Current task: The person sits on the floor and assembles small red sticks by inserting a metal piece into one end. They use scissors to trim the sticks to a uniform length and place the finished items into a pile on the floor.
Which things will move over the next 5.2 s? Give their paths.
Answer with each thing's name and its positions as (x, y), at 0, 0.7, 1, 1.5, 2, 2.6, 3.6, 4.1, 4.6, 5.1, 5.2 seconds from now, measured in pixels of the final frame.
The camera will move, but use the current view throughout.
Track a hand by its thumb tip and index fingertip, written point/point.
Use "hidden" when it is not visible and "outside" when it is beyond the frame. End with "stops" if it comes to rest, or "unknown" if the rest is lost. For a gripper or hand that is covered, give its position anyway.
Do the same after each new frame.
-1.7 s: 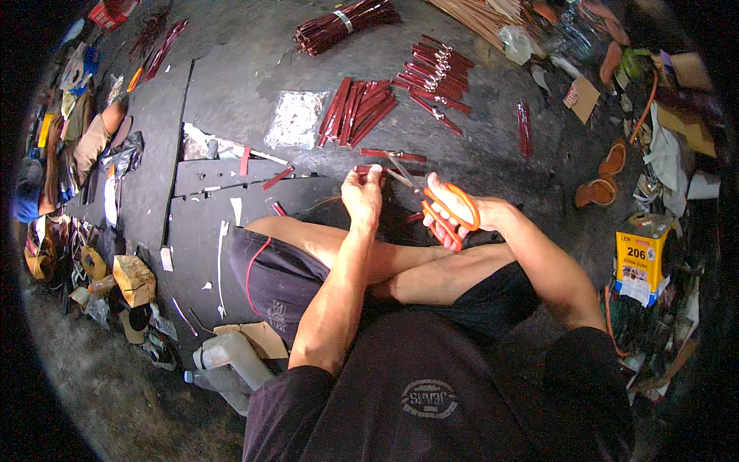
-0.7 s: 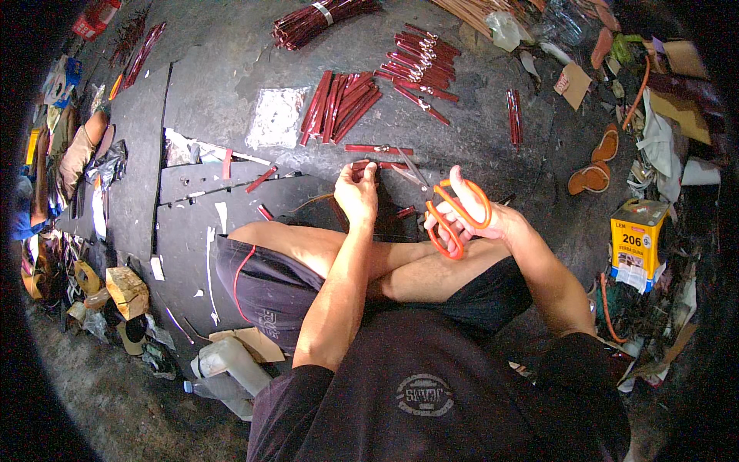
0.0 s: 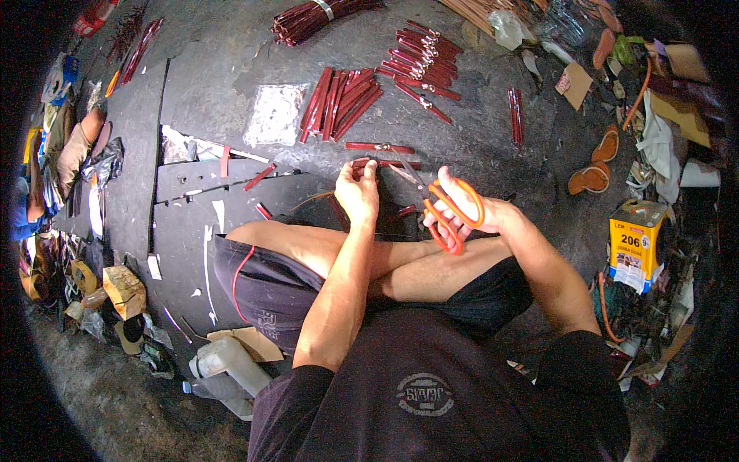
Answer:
orange-handled scissors: (438, 199) (428, 209) (427, 208) (436, 200) (436, 176) (429, 174) (492, 168) (487, 145) stops
glossy dark red strip: (385, 164) (384, 167) (383, 164) (383, 165) (377, 163) (378, 162) (375, 163) (244, 111) (250, 115) (280, 107) (270, 110)
left hand: (373, 161)/(368, 162) (386, 170)/(378, 187) (386, 167)/(375, 183) (385, 167)/(375, 183) (421, 182)/(435, 179) (415, 183)/(432, 181) (352, 150)/(354, 152) (208, 129)/(219, 122) (228, 113)/(241, 107) (230, 118)/(242, 110) (228, 120)/(238, 113)
right hand: (446, 169)/(433, 227) (431, 186)/(424, 236) (431, 189)/(424, 233) (440, 166)/(433, 225) (434, 119)/(435, 209) (412, 121)/(432, 208) (478, 175)/(500, 178) (329, 115)/(325, 112) (275, 126)/(275, 121) (282, 124)/(282, 117) (291, 117)/(288, 113)

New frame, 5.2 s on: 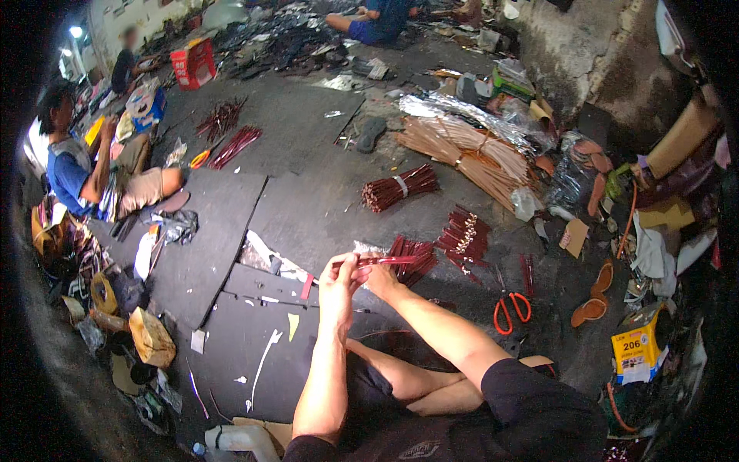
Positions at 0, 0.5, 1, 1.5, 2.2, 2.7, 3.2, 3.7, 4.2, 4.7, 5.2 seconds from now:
glossy dark red strip: (381, 261) (368, 254) (449, 344) (446, 375) (436, 377) (458, 361) (445, 328) (445, 327) (450, 326) stops
small metal ornament: hidden (384, 258) (441, 317) (463, 341) (463, 348) (460, 331) (481, 317) (452, 337) stops
left hand: (352, 258)/(355, 255) (342, 252)/(344, 252) (441, 326)/(442, 319) (450, 345)/(454, 342) (453, 347)/(455, 345) (451, 336)/(450, 335) (423, 328)/(424, 315) (434, 332)/(433, 319) (444, 340)/(442, 325) (450, 344)/(439, 328) (450, 344)/(439, 327)
right hand: (363, 266)/(359, 262) (371, 256)/(369, 249) (451, 324)/(452, 320) (462, 357)/(467, 330) (469, 353)/(471, 342) (466, 342)/(470, 332) (485, 324)/(485, 319) (464, 339)/(461, 335) (462, 338)/(460, 331) stops

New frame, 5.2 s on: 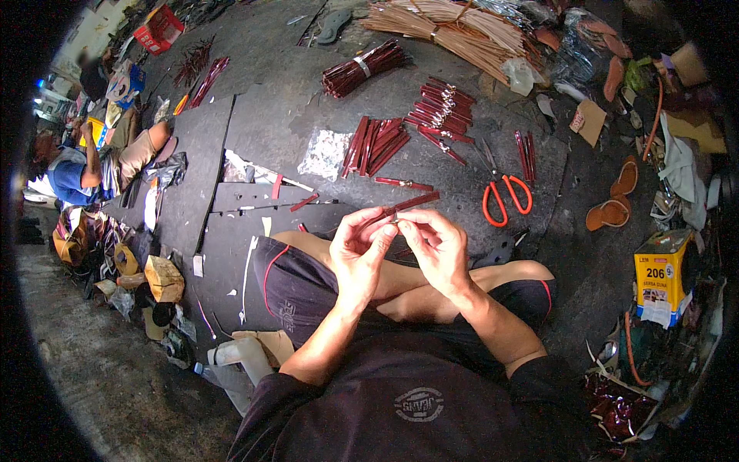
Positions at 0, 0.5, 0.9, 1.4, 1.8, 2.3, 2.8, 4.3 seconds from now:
glossy dark red strip: (398, 208) (386, 221) (395, 229) (397, 234) (389, 225) (397, 220) (391, 228) (392, 223)
small metal ornament: (394, 219) (389, 227) (393, 228) (395, 240) (392, 231) (395, 231) (395, 236) (389, 234)
left hand: (392, 232)/(378, 211) (389, 239)/(379, 218) (391, 239)/(388, 221) (397, 250)/(389, 235) (392, 245)/(377, 213) (389, 238)/(386, 213) (387, 244)/(385, 222) (375, 232)/(383, 215)
right hand: (404, 227)/(402, 216) (406, 228)/(408, 209) (403, 235)/(404, 222) (402, 245)/(404, 228) (403, 240)/(409, 222) (405, 238)/(408, 228) (408, 241)/(406, 232) (407, 237)/(402, 226)

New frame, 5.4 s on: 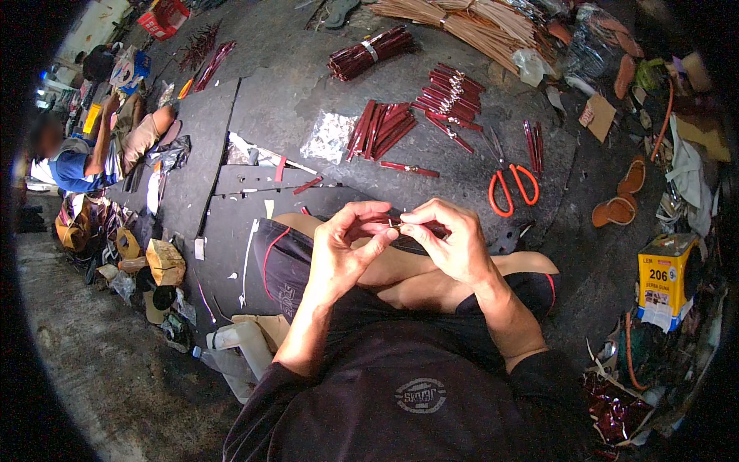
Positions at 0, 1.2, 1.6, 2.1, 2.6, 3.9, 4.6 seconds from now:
glossy dark red strip: (395, 224) (394, 221) (386, 211) (385, 191) (387, 178) (389, 220) (389, 217)
small metal ornament: (395, 224) (395, 223) (385, 211) (389, 190) (382, 176) (388, 223) (390, 222)
left hand: (394, 235)/(388, 213) (386, 217)/(387, 214) (346, 200)/(351, 194) (337, 200)/(354, 193) (356, 201)/(369, 195) (381, 220)/(375, 196) (385, 220)/(380, 197)
right hand: (411, 227)/(411, 218) (405, 224)/(408, 224) (429, 214)/(422, 208) (428, 198)/(412, 189) (426, 192)/(412, 190) (402, 231)/(399, 218) (399, 224)/(402, 221)

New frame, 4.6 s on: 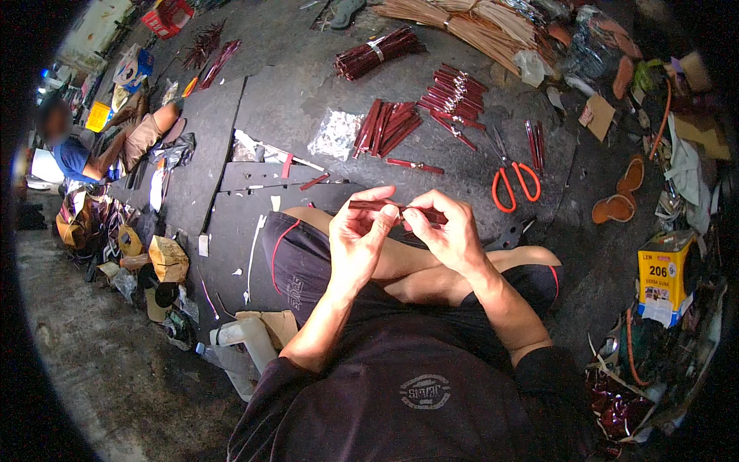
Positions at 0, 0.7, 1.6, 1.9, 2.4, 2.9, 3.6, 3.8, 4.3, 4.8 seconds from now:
glossy dark red strip: (398, 209) (404, 207) (391, 226) (392, 222) (386, 204) (401, 198) (405, 179) (395, 170) (405, 149) (469, 66)
small metal ornament: (400, 214) (404, 210) hidden hidden (387, 206) (404, 198) (400, 177) (397, 170) (403, 148) (470, 66)
left hand: (395, 211)/(390, 189) (401, 211)/(396, 191) (390, 225)/(392, 205) (391, 223)/(391, 202) (383, 201)/(379, 183) (353, 196)/(358, 188) (359, 166)/(386, 165) (388, 161)/(392, 158) (388, 146)/(394, 142) (297, 222)/(287, 210)
right hand: (408, 216)/(411, 213) (412, 215)/(410, 207) (397, 228)/(399, 227) (397, 225)/(400, 225) (415, 205)/(412, 199) (453, 191)/(440, 186) (434, 190)/(431, 190) (442, 163)/(443, 162) (440, 154)/(435, 156) (493, 82)/(490, 79)

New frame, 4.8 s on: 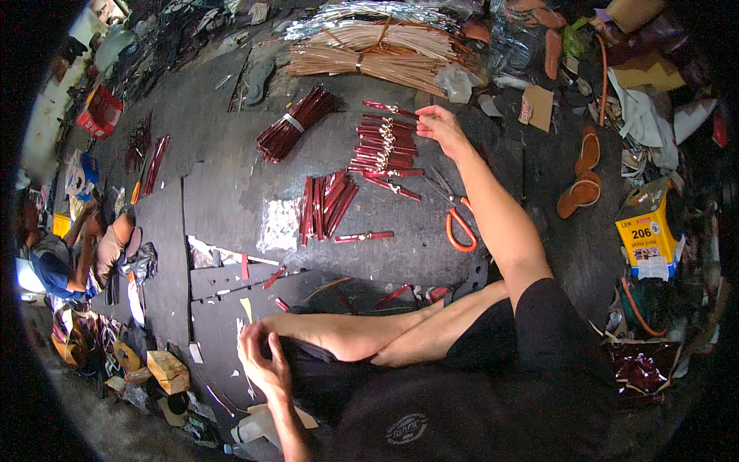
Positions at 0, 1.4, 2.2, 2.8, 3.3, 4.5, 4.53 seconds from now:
right hand: (420, 117)/(417, 114) (405, 132)/(412, 127) (402, 141)/(406, 138) (402, 143)/(405, 140) (402, 149)/(405, 145) (402, 126)/(403, 118) (402, 126)/(403, 118)

